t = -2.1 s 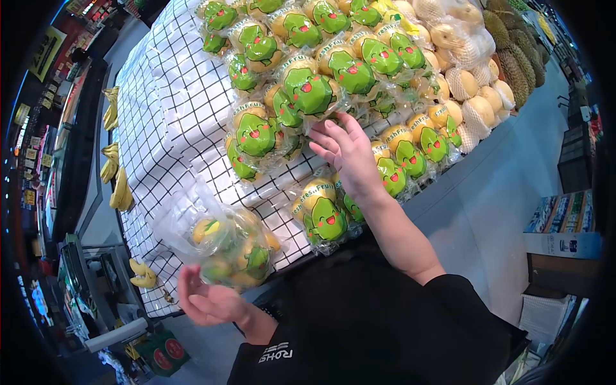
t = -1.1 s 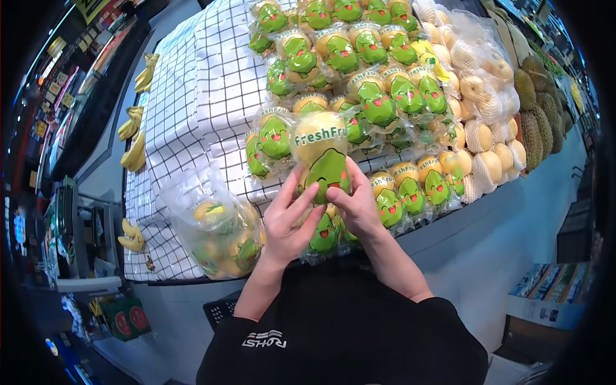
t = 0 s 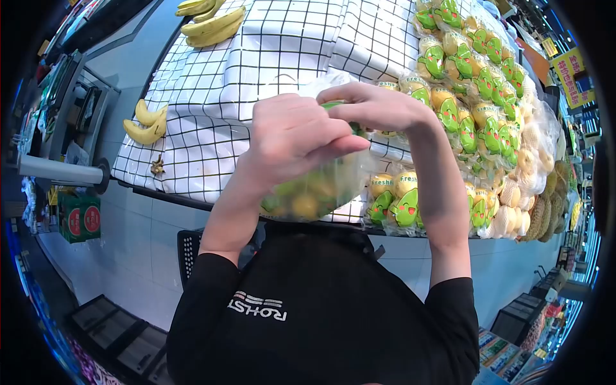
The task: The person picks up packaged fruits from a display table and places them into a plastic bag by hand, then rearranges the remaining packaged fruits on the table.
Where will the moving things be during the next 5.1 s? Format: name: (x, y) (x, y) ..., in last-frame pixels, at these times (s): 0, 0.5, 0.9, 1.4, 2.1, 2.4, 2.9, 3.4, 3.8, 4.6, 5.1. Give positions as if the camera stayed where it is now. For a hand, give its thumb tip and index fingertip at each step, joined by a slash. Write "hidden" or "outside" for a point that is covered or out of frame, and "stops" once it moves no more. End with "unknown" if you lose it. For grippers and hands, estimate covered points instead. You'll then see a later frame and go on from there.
clear plastic bag: (313, 173) (317, 152) (318, 149) (317, 148) (312, 151) (312, 151) (312, 151) (312, 151) (312, 151) (311, 152) (325, 153)
fruit pack with green cartoon: (339, 116) (309, 168) (331, 147) (343, 152) (343, 152) (343, 152) (343, 152) (343, 152) (343, 152) hidden hidden
fruit pack with green cartoon: (491, 130) (491, 130) (491, 130) (491, 130) (491, 130) (494, 128) (497, 150) (470, 166) (453, 164) (353, 133) (326, 131)
left hand: (363, 150)/(341, 137) (347, 129)/(323, 115) (325, 150)/(325, 137) (315, 157)/(312, 128) (489, 153)/(485, 129) (502, 143)/(494, 129) (487, 177)/(499, 145) (476, 187)/(459, 144) (475, 185)/(450, 143) (277, 151)/(283, 133) (294, 121)/(307, 105)
right hand: (324, 122)/(318, 117) (321, 171)/(331, 148) (335, 144)/(329, 125) (441, 180)/(437, 170) (502, 165)/(491, 153) (502, 159)/(491, 149) (502, 172)/(497, 152) (473, 193)/(500, 166) (456, 210)/(474, 158) (369, 125)/(370, 110) (338, 112)/(325, 119)

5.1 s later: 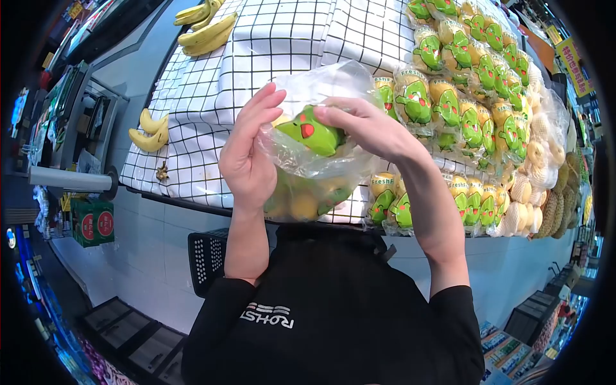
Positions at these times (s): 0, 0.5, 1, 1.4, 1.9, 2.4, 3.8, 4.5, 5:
clear plastic bag: (313, 154) (319, 152) (314, 152) (311, 142) (311, 142) (311, 142) (311, 142) (311, 142) (320, 150)
fruit pack with green cartoon: (310, 132) (321, 151) (334, 133) (326, 128) stops
fruit pack with green cartoon: (508, 130) (508, 130) (508, 130) (508, 130) (508, 130) (509, 129) (465, 168) (436, 167) (398, 110)
left hand: (269, 125)/(280, 108) (306, 115)/(324, 94) (306, 119)/(318, 92) (297, 133)/(295, 98) (488, 171)/(490, 148) (519, 150)/(507, 123) (476, 198)/(463, 152) (439, 187)/(408, 131) (337, 157)/(350, 136)
right hand: (318, 112)/(309, 120) (336, 143)/(334, 125) (360, 132)/(360, 119) (407, 155)/(409, 135) (520, 177)/(516, 171) (521, 162)/(512, 155) (468, 207)/(473, 168) (452, 207)/(444, 151) (426, 111)/(403, 104)

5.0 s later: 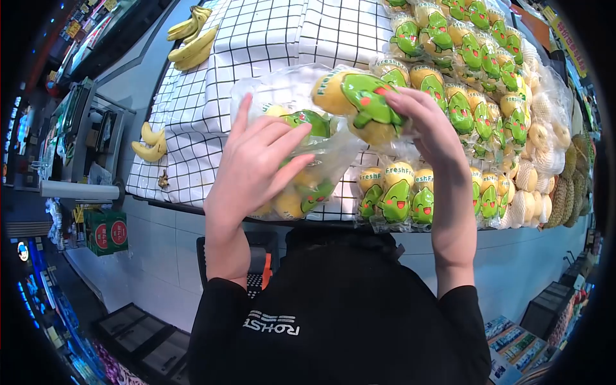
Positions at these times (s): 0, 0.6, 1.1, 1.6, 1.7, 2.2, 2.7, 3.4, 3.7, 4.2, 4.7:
clear plastic bag: (298, 149) (292, 140) (289, 155) (290, 149) (290, 149) (290, 151) (289, 153) (290, 151) (289, 151) (289, 151) (284, 146)
fruit pack with green cartoon: (361, 101) (301, 91) (300, 92) (293, 96) (294, 95) (297, 96) (301, 95) (300, 91) (295, 92) (297, 93) (290, 92)
left hand: (298, 155)/(307, 132) (319, 184)/(333, 177) (271, 77)/(276, 90) (269, 60)/(284, 71) (263, 58)/(278, 69) (267, 59)/(279, 69) (312, 103)/(305, 80) (302, 101)/(303, 77) (296, 92)/(291, 78) (297, 88)/(299, 86) (249, 71)/(256, 60)
right hand: (384, 97)/(367, 94) (306, 66)/(301, 88) (310, 68)/(308, 90) (296, 71)/(290, 88) (293, 68)/(294, 89) (317, 71)/(321, 85) (311, 74)/(318, 91) (337, 76)/(333, 77) (337, 57)/(334, 57) (331, 73)/(330, 66) (444, 123)/(445, 107)

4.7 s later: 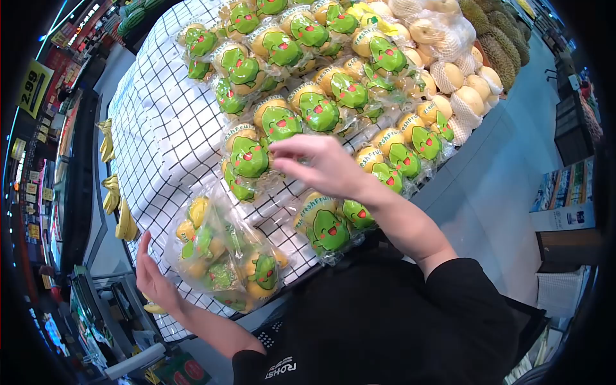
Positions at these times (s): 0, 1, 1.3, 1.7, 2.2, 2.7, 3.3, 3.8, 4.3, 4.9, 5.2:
clear plastic bag: (223, 248) (223, 248) (223, 248) (223, 248) (223, 248) (222, 258) (233, 258) (230, 259) (197, 262) stops
fruit pack with green cartoon: (382, 50) (386, 64) (332, 184) (261, 223) (190, 203) (191, 210) (191, 216) (187, 218) (183, 222) stops
left hand: (147, 251)/(148, 234) (350, 194)/(329, 168) (327, 210)/(297, 179) (236, 260)/(230, 231) (181, 264)/(167, 254) (148, 232)/(145, 229) (163, 217)/(162, 215) (169, 224)/(162, 217) (270, 116)/(263, 109) (251, 98)/(242, 103) (254, 103)/(237, 116)
right hand: (279, 165)/(273, 148) (407, 78)/(394, 53) (359, 209)/(337, 174) (279, 246)/(259, 183) (177, 213)/(180, 184) (167, 204)/(177, 208) (186, 225)/(184, 193) (206, 209)/(207, 197) (333, 66)/(332, 63) (294, 85)/(297, 84) (280, 89)/(286, 88)

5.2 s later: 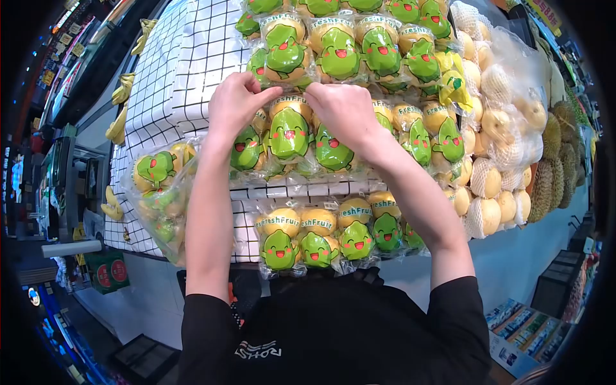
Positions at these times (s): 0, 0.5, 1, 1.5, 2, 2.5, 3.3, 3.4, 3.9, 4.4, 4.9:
fruit pack with green cartoon: (285, 48) (285, 49) (287, 47) (284, 35) (280, 18) (282, 17) (279, 24) (279, 23) (280, 15) stops
fruit pack with green cartoon: (337, 50) (330, 42) (330, 39) (322, 25) (321, 9) (321, 10) (318, 16) (317, 15) (318, 7) stops
fruit pack with green cartoon: (260, 64) (262, 71) (263, 59) (261, 43) (258, 28) (258, 28) (254, 30) (254, 28) (254, 21) stops
left hand: (278, 95)/(256, 98) (281, 91)/(259, 52) (285, 83)/(273, 55) (280, 62)/(273, 37) (276, 48)/(269, 23) (274, 52)/(264, 25) (282, 57)/(255, 19) (284, 55)/(257, 18) (282, 43)/(259, 7) (281, 45)/(259, 9) (281, 49)/(256, 16)
right hand: (311, 98)/(318, 100) (317, 97)/(310, 47) (322, 84)/(309, 45) (317, 51)/(305, 24) (311, 51)/(299, 14) (310, 54)/(300, 16) (315, 50)/(298, 12) (316, 43)/(299, 11) (316, 32)/(299, 6) (317, 32)/(298, 5) (308, 52)/(299, 3)

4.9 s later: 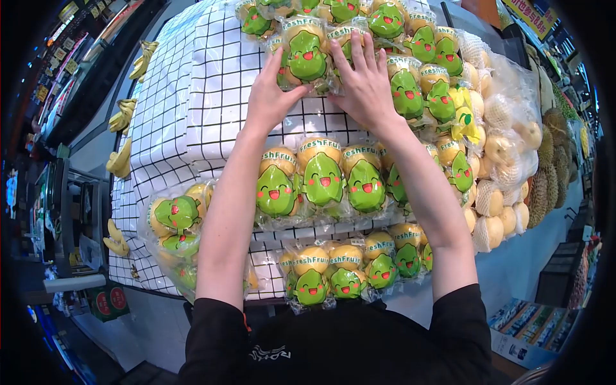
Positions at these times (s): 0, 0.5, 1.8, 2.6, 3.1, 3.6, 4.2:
fruit pack with green cartoon: (306, 52) (305, 58) (304, 53) (302, 51) (305, 50) (314, 57) (352, 139)
fruit pack with green cartoon: (349, 48) (353, 69) (271, 128) (274, 123) (282, 118) stops
left hand: (310, 90)/(281, 50) (309, 94)/(281, 54) (296, 92)/(285, 68) (301, 87)/(289, 56) (304, 90)/(287, 60) (307, 109)/(279, 63) (314, 108)/(320, 67)
right hand: (334, 92)/(332, 42) (344, 99)/(343, 52) (279, 147)/(268, 118) (285, 140)/(275, 111) (292, 72)/(327, 36) (300, 64)/(341, 36) (350, 147)/(358, 112)

